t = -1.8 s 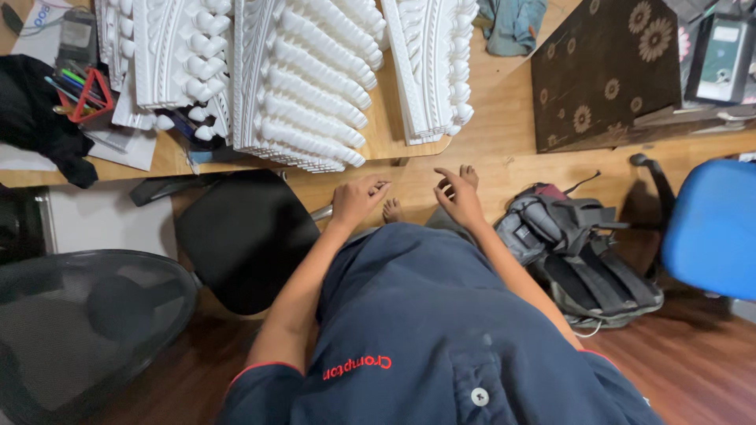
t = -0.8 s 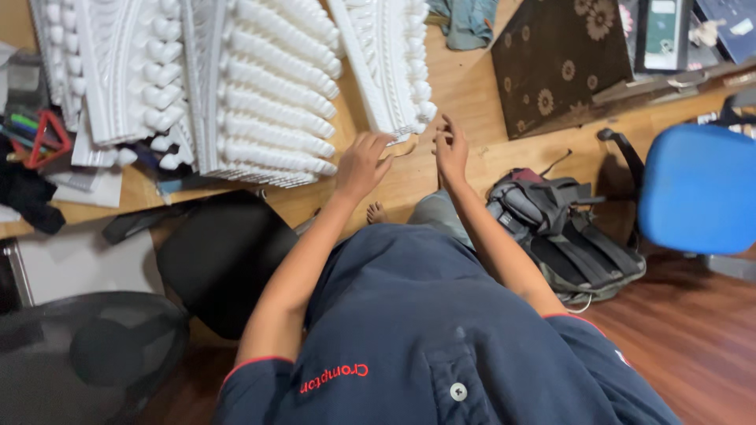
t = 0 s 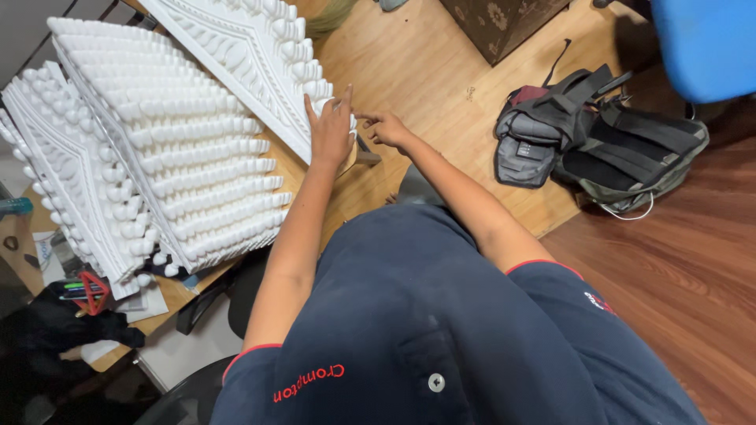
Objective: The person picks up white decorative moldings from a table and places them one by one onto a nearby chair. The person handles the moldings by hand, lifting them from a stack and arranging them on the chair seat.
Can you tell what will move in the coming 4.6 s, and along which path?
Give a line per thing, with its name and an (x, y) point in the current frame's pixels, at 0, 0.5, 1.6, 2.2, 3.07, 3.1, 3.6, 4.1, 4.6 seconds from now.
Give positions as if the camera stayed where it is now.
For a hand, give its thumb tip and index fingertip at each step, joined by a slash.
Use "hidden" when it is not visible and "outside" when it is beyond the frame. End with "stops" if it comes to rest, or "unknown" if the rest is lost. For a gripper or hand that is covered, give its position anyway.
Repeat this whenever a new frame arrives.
white ornate molding: (71, 171) (71, 171) (71, 171) (71, 171) (34, 154) (33, 151) (27, 160) (1, 155) (41, 50)
left hand: (354, 127)/(352, 72) (380, 76)/(385, 17) (350, 90)/(351, 93) (255, 199)/(252, 199) (57, 237)/(44, 271) (59, 236)/(49, 269) (25, 244)/(25, 255) outside/(3, 300) outside
right hand: (369, 128)/(345, 112) (380, 81)/(359, 60) (403, 22)/(396, 37) (362, 70)/(357, 82) (139, 107)/(141, 113) (140, 109)/(142, 115) (137, 140)/(140, 144) (91, 145)/(100, 145) outside

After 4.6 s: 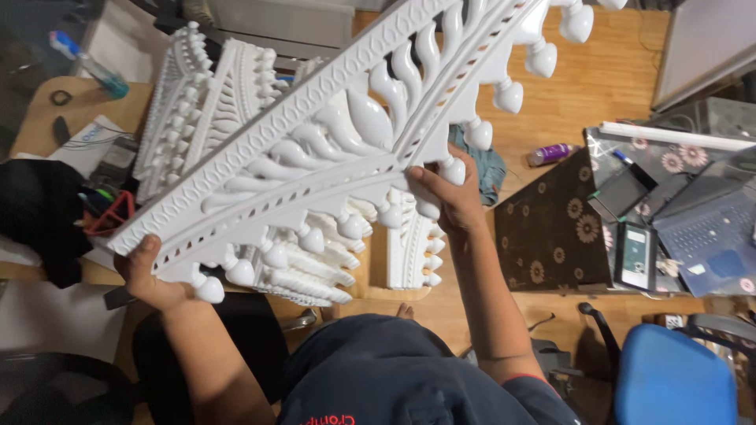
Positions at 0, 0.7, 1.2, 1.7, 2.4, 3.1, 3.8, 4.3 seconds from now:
white ornate molding: (364, 128) (445, 134) (463, 173) (444, 171) (420, 198) (414, 198) (429, 196) (423, 209)
white ornate molding: (175, 94) (175, 94) (175, 94) (175, 94) (175, 94) (170, 114) (208, 129) (215, 105)
left hand: (149, 242)/(145, 214) (222, 218)/(214, 182) (273, 214)/(277, 205) (120, 164)/(123, 177) (167, 133)/(137, 121) (136, 133)/(136, 145) (189, 226)/(146, 211) (184, 233)/(159, 204)
right hand: (413, 174)/(417, 154) (479, 203)/(488, 154) (515, 185)/(501, 171) (474, 182)/(464, 175) (450, 203)/(446, 202) (443, 206)/(435, 206) (467, 205)/(459, 207) (489, 222)/(465, 215)

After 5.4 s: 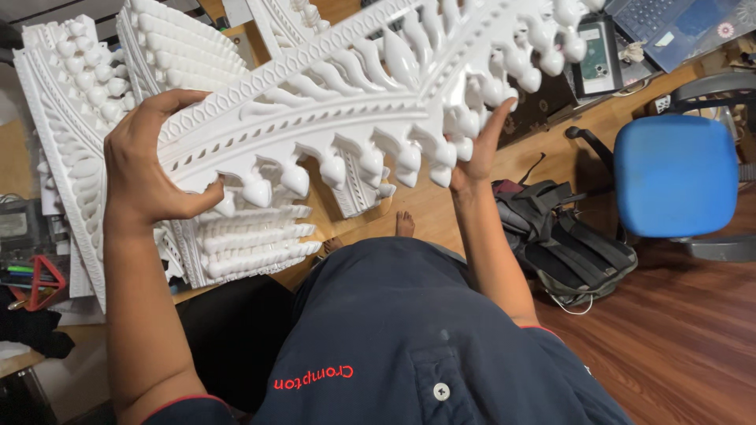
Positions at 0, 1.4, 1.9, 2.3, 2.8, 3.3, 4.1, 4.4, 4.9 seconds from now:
white ornate molding: (411, 71) (430, 45) (397, 50) (362, 61) (324, 105) (265, 217) (249, 352) (224, 354) (240, 348)
white ornate molding: (405, 63) (435, 40) (398, 47) (362, 57) (324, 100) (266, 210) (249, 348) (224, 351) (239, 345)
left hand: (219, 173)/(198, 107) (183, 144)/(206, 128) (179, 149)/(175, 138) (150, 245)/(143, 195) (315, 168)/(290, 163) (249, 287)/(223, 280) (213, 395)/(217, 383) (176, 401)/(180, 398) (206, 391)/(205, 386)
right hand: (504, 102)/(454, 85) (507, 86)/(487, 60) (486, 67)/(461, 45) (436, 72)/(431, 58) (398, 112)/(397, 94) (409, 104)/(389, 108) (290, 304)/(296, 304) (256, 318)/(261, 318) (264, 329)/(263, 301)

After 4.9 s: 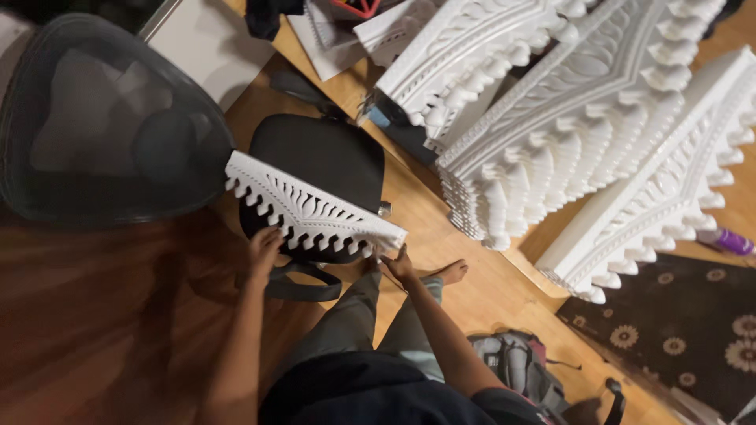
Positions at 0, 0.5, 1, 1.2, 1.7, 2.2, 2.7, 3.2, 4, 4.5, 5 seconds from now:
white ornate molding: (484, 26) outside outside (471, 14) (396, 214) (334, 222) (309, 229) (300, 223) (311, 218) (308, 225) (309, 213)
left hand: (285, 222)/(282, 213) (411, 74)/(411, 69) (330, 101)/(342, 80) (237, 125)/(261, 100) (164, 194)/(184, 175) (190, 224)/(229, 205) (277, 251)/(281, 249) (255, 250)/(268, 245) (238, 326)/(245, 316) (260, 317)/(271, 306) (258, 328)/(268, 319)
right hand: (368, 244)/(388, 224) (450, 300)/(443, 297) (482, 325)/(472, 315) (537, 298)/(514, 294) (587, 314)/(541, 275) (452, 285)/(442, 276) (369, 288)/(367, 277) (375, 265)/(378, 247) (402, 234)/(395, 233) (397, 248)/(391, 252) (400, 238)/(394, 242)

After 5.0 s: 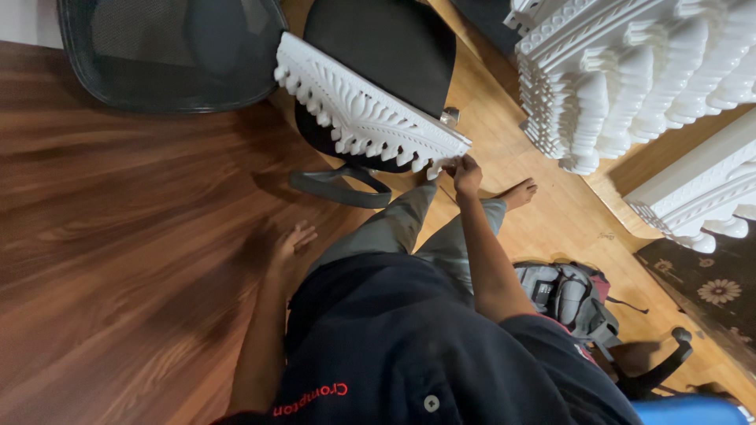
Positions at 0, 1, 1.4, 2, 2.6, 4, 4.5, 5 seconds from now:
left hand: (303, 217)/(314, 210) (297, 218)/(305, 212) (293, 220)/(300, 216) (312, 166)/(307, 160) (340, 123)/(325, 104) (337, 125)/(326, 111) (346, 116)/(327, 118) outside
right hand: (454, 140)/(447, 144) (448, 129)/(444, 139) (456, 125)/(452, 116) (454, 123)/(455, 119) (382, 116)/(396, 73) (404, 119)/(430, 106) (404, 118)/(430, 91) (442, 165)/(443, 149)

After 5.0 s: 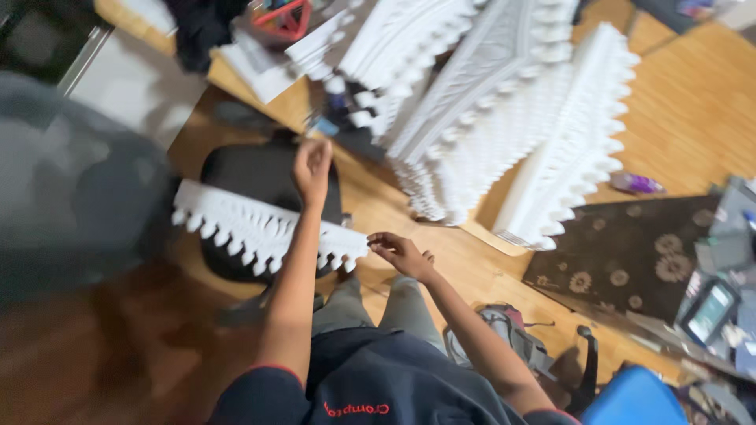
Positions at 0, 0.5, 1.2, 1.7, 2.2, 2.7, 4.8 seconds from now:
white ornate molding: (413, 18) outside outside (497, 11) (567, 189) (544, 196) (267, 219)
left hand: (328, 135)/(319, 126) (388, 66)/(344, 46) (347, 28)/(316, 29) (298, 72)/(294, 48) (260, 58)/(284, 34) (421, 196)/(375, 118) (204, 208)/(183, 202)
right hand: (370, 245)/(365, 235) (499, 305)/(492, 292) (487, 268)/(479, 257) (557, 241)/(545, 221) (694, 270)/(689, 249) (620, 263)/(617, 246) (338, 235)/(358, 230)

